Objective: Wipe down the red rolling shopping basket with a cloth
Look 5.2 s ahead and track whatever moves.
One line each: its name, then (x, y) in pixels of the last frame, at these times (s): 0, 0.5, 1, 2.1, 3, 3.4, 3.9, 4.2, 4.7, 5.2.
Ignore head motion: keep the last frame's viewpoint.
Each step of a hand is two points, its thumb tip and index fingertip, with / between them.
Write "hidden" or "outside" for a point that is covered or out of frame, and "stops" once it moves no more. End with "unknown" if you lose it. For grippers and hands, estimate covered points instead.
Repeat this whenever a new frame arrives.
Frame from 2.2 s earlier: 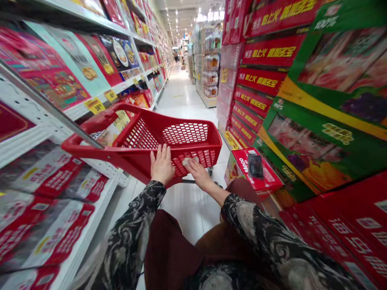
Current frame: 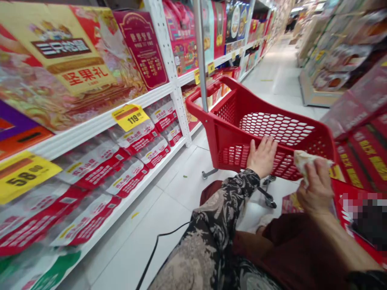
red rolling shopping basket: (263, 137) (249, 133) (249, 132) (248, 130) (246, 128) (246, 126) (247, 129) stops
white cloth: (308, 163) (293, 171) (299, 175) (286, 154) (259, 160) (260, 146) (260, 141) (252, 156) (279, 160) (311, 161)
left hand: (270, 155)/(275, 142) (272, 160)/(282, 145) (282, 164)/(296, 151) (253, 153)/(260, 138) (248, 151)/(252, 133) (245, 148)/(251, 131) (242, 147)/(246, 129) (243, 149)/(248, 131) (263, 161)/(274, 147) (273, 164)/(285, 151)
right hand: (303, 177)/(305, 162) (297, 186)/(293, 170) (300, 190)/(295, 174) (281, 166)/(276, 153) (259, 169)/(253, 160) (259, 156)/(253, 147) (257, 152)/(252, 142) (252, 165)/(246, 157) (277, 172)/(271, 162) (310, 179)/(307, 163)

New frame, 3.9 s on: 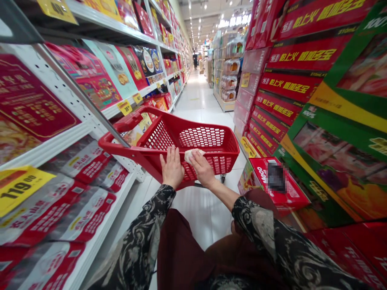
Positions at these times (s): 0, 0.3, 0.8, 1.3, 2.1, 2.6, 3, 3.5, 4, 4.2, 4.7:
red rolling shopping basket: (179, 149) (181, 150) (181, 149) (181, 149) (185, 148) (187, 146) (188, 144) (189, 147) stops
white cloth: (192, 155) (194, 169) (213, 163) (230, 156) (216, 152) (194, 157) (178, 141) (169, 153) (163, 172) (147, 146) (156, 154)
left hand: (181, 166)/(178, 149) (183, 167)/(181, 150) (202, 170)/(205, 155) (208, 169)/(212, 156) (180, 163)/(179, 146) (180, 164)/(184, 148) (153, 171)/(153, 151) (147, 178)/(146, 158) (140, 180)/(135, 160) (134, 175)/(127, 155) (135, 158)/(131, 141)
right hand: (194, 165)/(187, 158) (197, 177)/(189, 172) (216, 173)/(209, 167) (235, 169)/(228, 159) (220, 158)/(216, 145) (199, 167)/(191, 160) (186, 153)/(177, 143) (175, 162)/(164, 155) (168, 180)/(158, 180) (156, 156)/(143, 152) (165, 159)/(152, 155)

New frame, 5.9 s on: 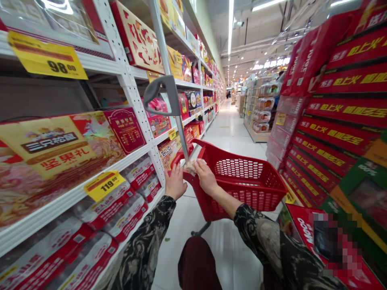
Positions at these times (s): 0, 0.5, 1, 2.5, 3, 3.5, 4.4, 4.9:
red rolling shopping basket: (231, 181) (228, 180) (226, 178) (238, 169) (240, 170) (245, 167) stops
white cloth: (189, 166) (235, 179) (257, 182) (244, 173) (243, 171) (229, 167) (219, 164) (218, 160)
left hand: (184, 182)/(183, 166) (199, 184)/(202, 170) (212, 187)/(214, 176) (233, 186)/(234, 172) (208, 174)/(206, 166) (220, 174)/(219, 165) (216, 173)/(212, 164) (216, 178)/(213, 168)
right hand: (199, 171)/(193, 162) (243, 190)/(236, 177) (263, 194)/(256, 183) (246, 185)/(239, 174) (246, 183)/(240, 170) (231, 185)/(225, 170) (225, 176)/(217, 164) (226, 172)/(216, 161)

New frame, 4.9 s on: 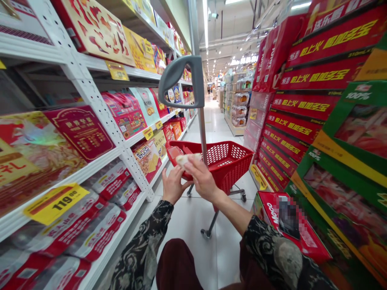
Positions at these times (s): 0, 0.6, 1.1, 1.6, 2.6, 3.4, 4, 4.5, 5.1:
red rolling shopping basket: (215, 164) (216, 166) (213, 164) (210, 163) (215, 163) (225, 163) (222, 164) stops
white cloth: (186, 161) (208, 164) (220, 164) (227, 162) (236, 156) (213, 156) (211, 155) (209, 157) (207, 157)
left hand: (190, 179)/(186, 169) (198, 182)/(195, 172) (216, 179)/(209, 169) (209, 174)/(202, 158) (209, 179)/(209, 162) (214, 157)/(213, 151) (208, 158)/(208, 148) (208, 161)/(208, 156) (206, 162)/(206, 155)
right hand: (195, 173)/(184, 163) (211, 177)/(203, 169) (226, 176)/(217, 166) (232, 177)/(223, 163) (239, 169)/(232, 157) (219, 162)/(219, 151) (233, 166)/(231, 155) (232, 172)/(230, 157) (232, 176)/(229, 159)

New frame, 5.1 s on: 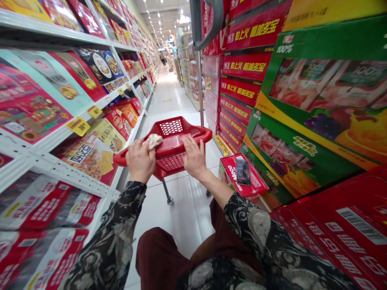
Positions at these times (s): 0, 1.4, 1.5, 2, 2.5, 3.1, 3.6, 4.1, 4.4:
white cloth: (154, 142) (141, 147) (149, 146) (135, 149) (143, 149) (159, 150) (161, 153) (169, 146) (177, 146)
left hand: (154, 147)/(154, 140) (143, 153)/(142, 145) (149, 152)/(148, 144) (135, 155)/(136, 149) (142, 155)/(142, 151) (157, 159)/(158, 149) (158, 162)/(159, 151) (164, 151)/(168, 148) (174, 152)/(177, 148)
right hand: (187, 155)/(181, 138) (184, 161)/(177, 146) (184, 161)/(177, 146) (184, 159)/(177, 146) (186, 151)/(183, 140) (171, 154)/(168, 143) (177, 152)/(175, 141) (186, 147)/(182, 138) (193, 144)/(188, 136)

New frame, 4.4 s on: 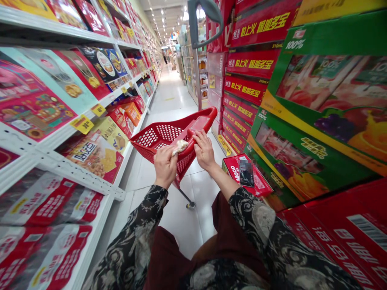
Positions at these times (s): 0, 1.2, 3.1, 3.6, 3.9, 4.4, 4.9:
red rolling shopping basket: (173, 143) (165, 148) (154, 166) (152, 170) (149, 173) (151, 168) (150, 168)
white cloth: (180, 147) (184, 148) hidden (181, 174) (187, 164) (182, 161) (181, 150)
left hand: (176, 152)/(179, 148) (181, 158)/(183, 148) unknown
right hand: (195, 144)/(190, 136) (204, 146)/(198, 138) (202, 142)/(201, 133) (182, 191)/(174, 175) (193, 172)/(181, 163) (183, 175)/(177, 173) (182, 163)/(172, 159)

